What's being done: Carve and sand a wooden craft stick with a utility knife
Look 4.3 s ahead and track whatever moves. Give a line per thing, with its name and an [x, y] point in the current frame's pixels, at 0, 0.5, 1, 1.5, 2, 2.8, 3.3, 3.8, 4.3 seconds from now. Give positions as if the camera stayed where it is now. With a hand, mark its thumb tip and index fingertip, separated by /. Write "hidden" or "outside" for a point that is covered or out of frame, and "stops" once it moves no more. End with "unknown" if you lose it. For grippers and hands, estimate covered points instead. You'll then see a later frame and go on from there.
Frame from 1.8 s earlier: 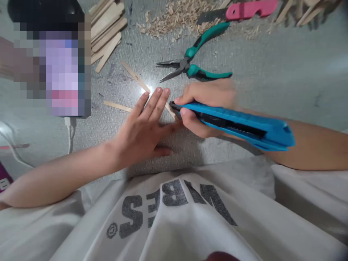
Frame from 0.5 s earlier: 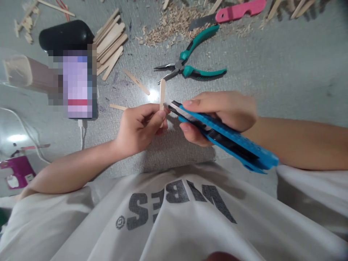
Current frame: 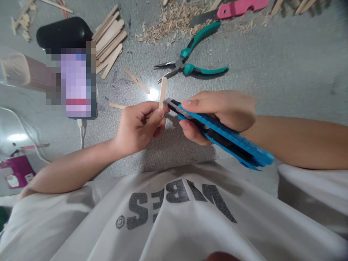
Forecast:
blue utility knife: [219, 134] [219, 131] [221, 129] [222, 128] [230, 128] [229, 123] [235, 118] [238, 104] [206, 112]
wooden craft stick: [163, 96] [162, 97] [162, 94] [165, 93] [168, 107] [169, 113] [169, 114] [168, 113] [164, 115]
left hand: [177, 107]/[167, 119] [175, 105]/[169, 118] [175, 103]/[168, 115] [172, 102]/[169, 115] [160, 119]/[159, 112] [171, 125]/[168, 107] [168, 121]/[167, 107] [169, 126]/[168, 106] [170, 103]/[166, 99]
right hand: [170, 121]/[173, 115] [175, 122]/[180, 121] [179, 122]/[171, 107] [178, 120]/[172, 109] [183, 117]/[175, 110] [181, 119]/[172, 117] [180, 114]/[173, 115] [180, 113]/[174, 110] [166, 122]/[163, 89]

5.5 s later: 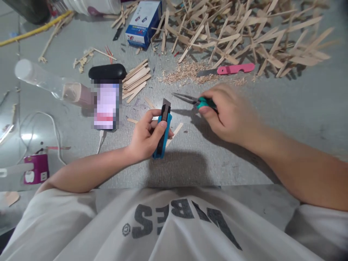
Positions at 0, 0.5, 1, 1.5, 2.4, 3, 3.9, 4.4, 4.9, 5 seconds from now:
blue utility knife: [163, 130] [163, 130] [163, 131] [164, 130] [164, 134] [164, 134] [164, 125] [188, 134] [234, 138] [225, 136]
green-handled needle-nose pliers: [199, 102] [195, 113] [194, 114] [193, 115] [162, 74] [146, 53] [182, 96] stops
left hand: [169, 119]/[163, 116] [170, 121]/[164, 116] [170, 120]/[164, 116] [171, 120]/[164, 116] [168, 124]/[169, 119] [169, 123]/[167, 119] [174, 142]/[151, 91] [178, 164]/[189, 138] [171, 143]/[182, 127] [170, 143]/[182, 126]
right hand: [197, 107]/[193, 102] [193, 116]/[191, 117] [192, 117]/[191, 119] [192, 117]/[190, 121] unknown

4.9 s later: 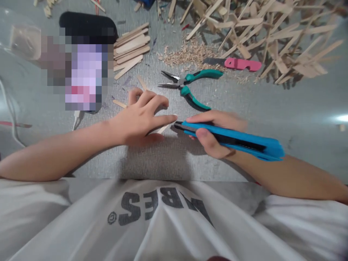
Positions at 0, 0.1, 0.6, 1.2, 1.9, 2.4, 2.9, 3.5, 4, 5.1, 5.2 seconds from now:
blue utility knife: [228, 139] [220, 135] [214, 131] [213, 133] [215, 126] [217, 122] [220, 120] [216, 123] hidden [216, 126] [215, 127]
left hand: [160, 134]/[175, 119] [158, 134]/[175, 117] [165, 140]/[175, 115] [165, 139]/[172, 114] [167, 138]/[169, 114] [167, 137]/[172, 112] [167, 131]/[171, 112] [166, 132]/[174, 110] [168, 131]/[172, 110] [164, 132]/[172, 110] [165, 133]/[172, 110]
right hand: [186, 130]/[180, 126] [185, 128]/[178, 125] [180, 126]/[174, 123] [180, 129]/[173, 126] [177, 124]/[177, 122] [178, 121]/[177, 118] stops

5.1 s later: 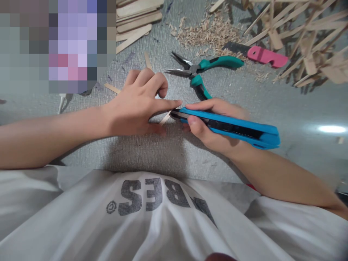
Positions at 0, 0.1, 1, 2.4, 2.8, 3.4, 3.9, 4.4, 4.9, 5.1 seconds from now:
blue utility knife: [226, 126] [226, 127] [226, 127] [227, 130] [227, 127] [229, 124] [225, 131] [223, 133] stops
left hand: [165, 126]/[177, 101] [166, 127]/[176, 101] [165, 126]/[176, 100] [166, 126]/[185, 97] [166, 128]/[184, 98] [166, 125]/[179, 102] [166, 126]/[180, 101] [167, 126]/[178, 103] stops
right hand: [183, 118]/[182, 112] [184, 118]/[182, 113] [183, 119]/[182, 113] [183, 119]/[176, 118] [182, 116]/[183, 115] [185, 115]/[182, 110] [186, 121]/[180, 116] stops

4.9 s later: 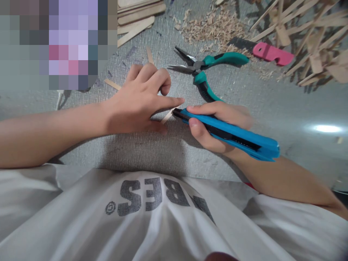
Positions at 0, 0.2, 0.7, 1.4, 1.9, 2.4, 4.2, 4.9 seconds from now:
blue utility knife: [227, 133] [227, 133] [227, 133] [225, 133] [235, 114] [255, 120] hidden [330, 132]
wooden craft stick: [169, 115] [168, 115] [168, 116] [168, 115] [168, 114] [170, 112] [167, 107] [166, 101]
left hand: [169, 126]/[180, 102] [168, 129]/[181, 102] [171, 126]/[177, 103] [172, 122]/[174, 101] [173, 127]/[177, 102] [175, 131]/[173, 105] [315, 101]/outside [155, 124]/[146, 119]
right hand: [189, 121]/[181, 117] [189, 121]/[181, 116] [189, 121]/[179, 117] [185, 118]/[180, 118] [187, 104]/[182, 104] [218, 103]/[207, 96] unknown

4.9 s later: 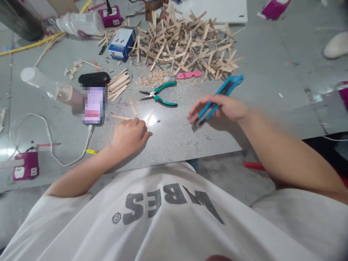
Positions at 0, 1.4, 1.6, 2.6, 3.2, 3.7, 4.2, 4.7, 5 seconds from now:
blue utility knife: [220, 98] hidden [186, 116] [179, 110] [179, 112] [182, 113] [182, 113] stops
wooden craft stick: [149, 118] [156, 131] [150, 131] [152, 116] [150, 113] [150, 114] [150, 115] [151, 115] [150, 117]
left hand: [146, 133]/[140, 132] [145, 130]/[150, 133] [140, 125]/[145, 129] [149, 123]/[148, 127] [149, 119]/[147, 123] [146, 121]/[147, 123] [147, 119]/[148, 124] [147, 120]/[146, 125] [146, 121]/[145, 127]

